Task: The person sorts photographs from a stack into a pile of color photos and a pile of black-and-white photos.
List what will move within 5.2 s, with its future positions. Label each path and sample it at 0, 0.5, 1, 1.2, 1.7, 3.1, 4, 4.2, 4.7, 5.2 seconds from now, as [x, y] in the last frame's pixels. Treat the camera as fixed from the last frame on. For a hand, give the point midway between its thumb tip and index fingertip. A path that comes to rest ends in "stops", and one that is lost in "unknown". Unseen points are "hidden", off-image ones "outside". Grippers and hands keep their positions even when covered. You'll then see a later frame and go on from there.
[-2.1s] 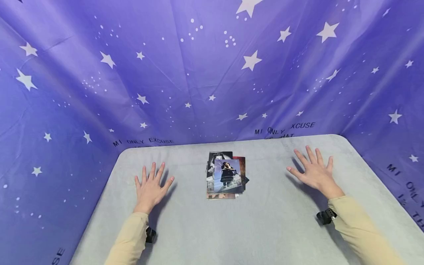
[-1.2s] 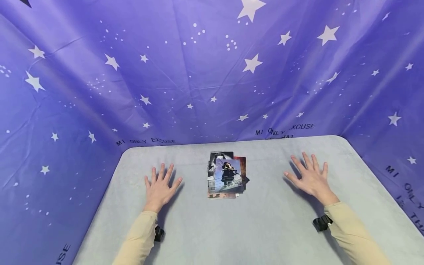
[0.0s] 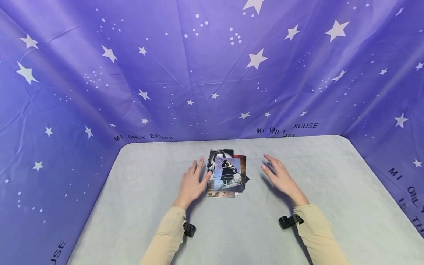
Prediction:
blue color photo of a couple on a ship: [229, 174] [229, 174] [228, 174] [229, 174] [231, 174] [241, 174] [256, 176] [259, 177] [269, 177] [276, 178]
left hand: [208, 166] [219, 159] [222, 162] [223, 166] [221, 170] [231, 172] [246, 174] [250, 174] [260, 173] [268, 174]
right hand: [268, 161] [254, 161] [245, 168] [244, 169] [244, 171] [254, 172] [270, 174] [275, 174] [285, 175] [293, 176]

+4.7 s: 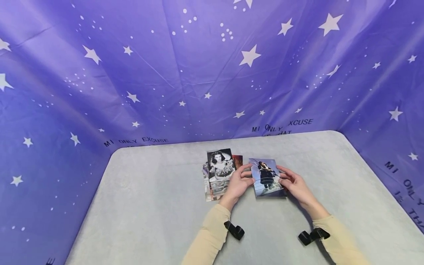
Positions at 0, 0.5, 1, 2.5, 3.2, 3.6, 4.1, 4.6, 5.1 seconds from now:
blue color photo of a couple on a ship: [266, 177] [273, 177] [277, 175] stops
left hand: [257, 173] [265, 174] [269, 173] [267, 172] [246, 167] [232, 169] [213, 168] [209, 164] [208, 164]
right hand: [282, 174] [291, 174] [294, 172] [293, 169] [277, 170] [265, 171] [257, 169] [240, 165] [237, 163]

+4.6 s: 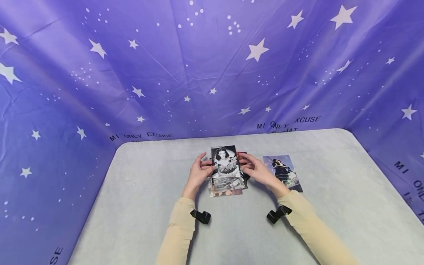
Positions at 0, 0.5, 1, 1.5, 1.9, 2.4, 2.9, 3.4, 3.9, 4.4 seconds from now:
black-and-white portrait photo of a woman: [225, 162] [225, 162] [225, 163] [226, 166] [223, 167] [217, 172] [208, 172] [199, 174] [187, 175] [179, 178]
left hand: [213, 161] [212, 161] [213, 162] [213, 165] [211, 166] [205, 170] [197, 171] [188, 173] [176, 175] [170, 178]
right hand: [244, 162] [242, 160] [243, 161] [243, 162] [240, 164] [231, 167] [221, 168] [211, 169] [198, 172] [189, 175]

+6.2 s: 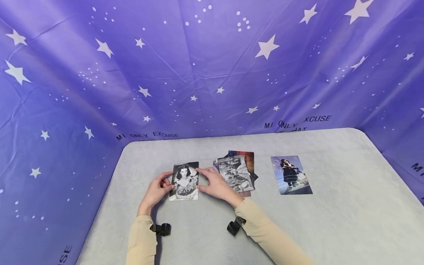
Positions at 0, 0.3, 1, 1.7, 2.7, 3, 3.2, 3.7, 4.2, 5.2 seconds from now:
black-and-white group photo: [235, 174] [235, 174] [235, 174] [235, 174] [234, 175] [235, 175] [236, 176] [232, 175] [227, 176] [209, 177]
left hand: [175, 181] [173, 180] [183, 177] [207, 180] [223, 178] [223, 178] [223, 178] [220, 177] [217, 177] [199, 176]
right hand: [199, 179] [206, 180] [223, 181] [241, 177] [249, 176] [250, 176] [250, 177] [246, 175] [241, 176] [223, 174]

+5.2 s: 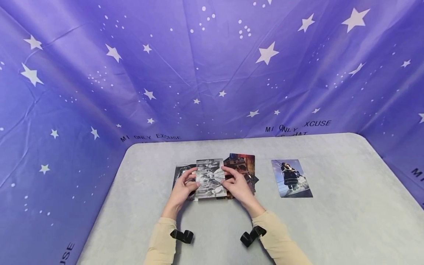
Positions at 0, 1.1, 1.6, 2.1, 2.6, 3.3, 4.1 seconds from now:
black-and-white group photo: [211, 178] [189, 182] stops
left hand: [201, 177] [180, 182] [178, 182] [177, 182] [178, 182] [181, 178] [190, 179]
right hand: [224, 176] [202, 180] [200, 181] [199, 181] [199, 181] [207, 180] [223, 177]

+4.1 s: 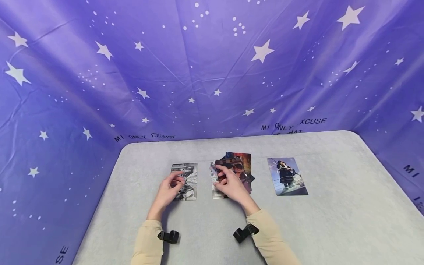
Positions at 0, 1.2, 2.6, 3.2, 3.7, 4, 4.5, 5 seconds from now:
reddish-brown color photo of people: [233, 176] [233, 177] [235, 178] [240, 180] [249, 178] [255, 179] [266, 178] [275, 176]
left hand: [186, 179] [215, 181] [221, 179] [228, 178] [237, 177] [243, 177] [253, 176] [264, 175]
right hand: [218, 176] [245, 172] [250, 178] [255, 179] [264, 176] [270, 176] [280, 175] [292, 172]

